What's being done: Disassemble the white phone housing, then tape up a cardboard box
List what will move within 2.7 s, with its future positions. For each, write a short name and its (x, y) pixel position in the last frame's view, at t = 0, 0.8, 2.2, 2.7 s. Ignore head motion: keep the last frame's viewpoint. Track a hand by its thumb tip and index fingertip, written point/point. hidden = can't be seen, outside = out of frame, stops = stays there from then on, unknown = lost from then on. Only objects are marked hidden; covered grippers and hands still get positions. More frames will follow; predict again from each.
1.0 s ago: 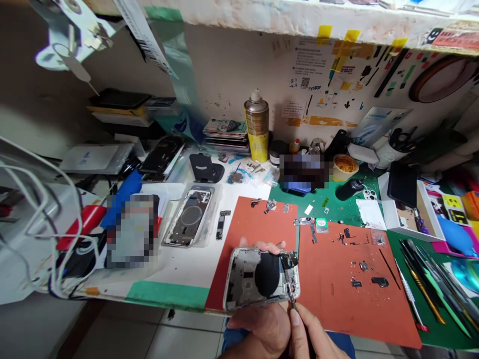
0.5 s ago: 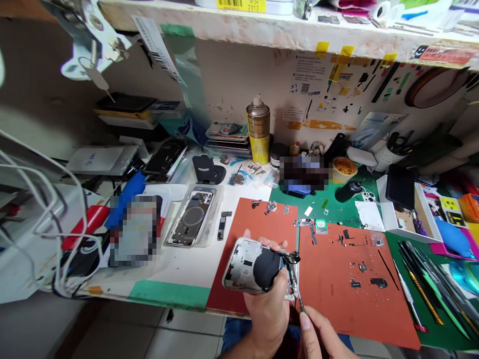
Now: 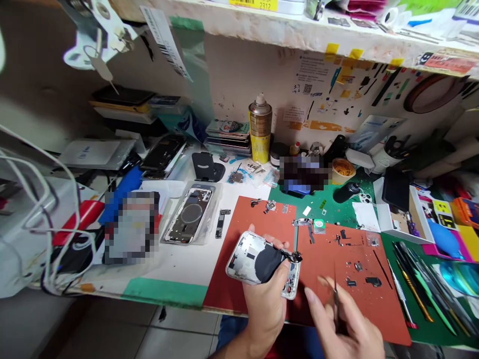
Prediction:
white phone housing: (262, 264) (267, 266) (291, 290) (294, 312)
metal tweezers: (335, 297) (340, 275) (347, 275) (312, 358)
small black flex cable part: (294, 257) (303, 267) (318, 283) (331, 298)
left hand: (289, 258)/(253, 233) (292, 262)/(265, 233) (309, 275)/(312, 284) (320, 294)/(312, 306)
right hand: (310, 291)/(316, 274) (314, 278)/(312, 277) (324, 283)/(315, 284) (340, 323)/(323, 308)

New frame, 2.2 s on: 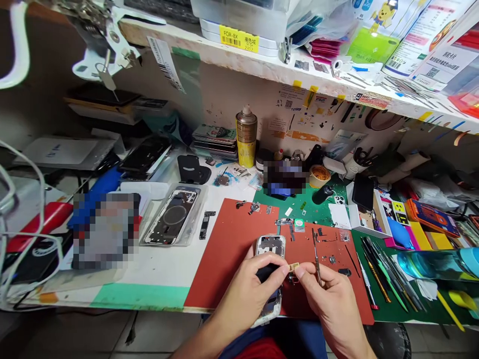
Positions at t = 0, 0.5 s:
white phone housing: (269, 279) (271, 298)
metal tweezers: (317, 262) (285, 336)
small black flex cable part: (293, 272) (303, 283)
left hand: (284, 264)/(288, 273) (293, 279)/(287, 292)
right hand: (297, 270)/(291, 274) (310, 304)/(296, 292)

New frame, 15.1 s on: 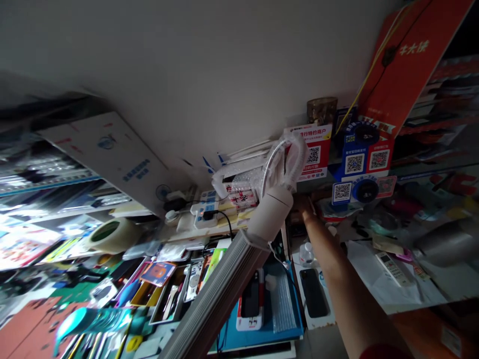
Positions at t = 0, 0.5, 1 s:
brown cardboard box: hidden (318, 214) outside

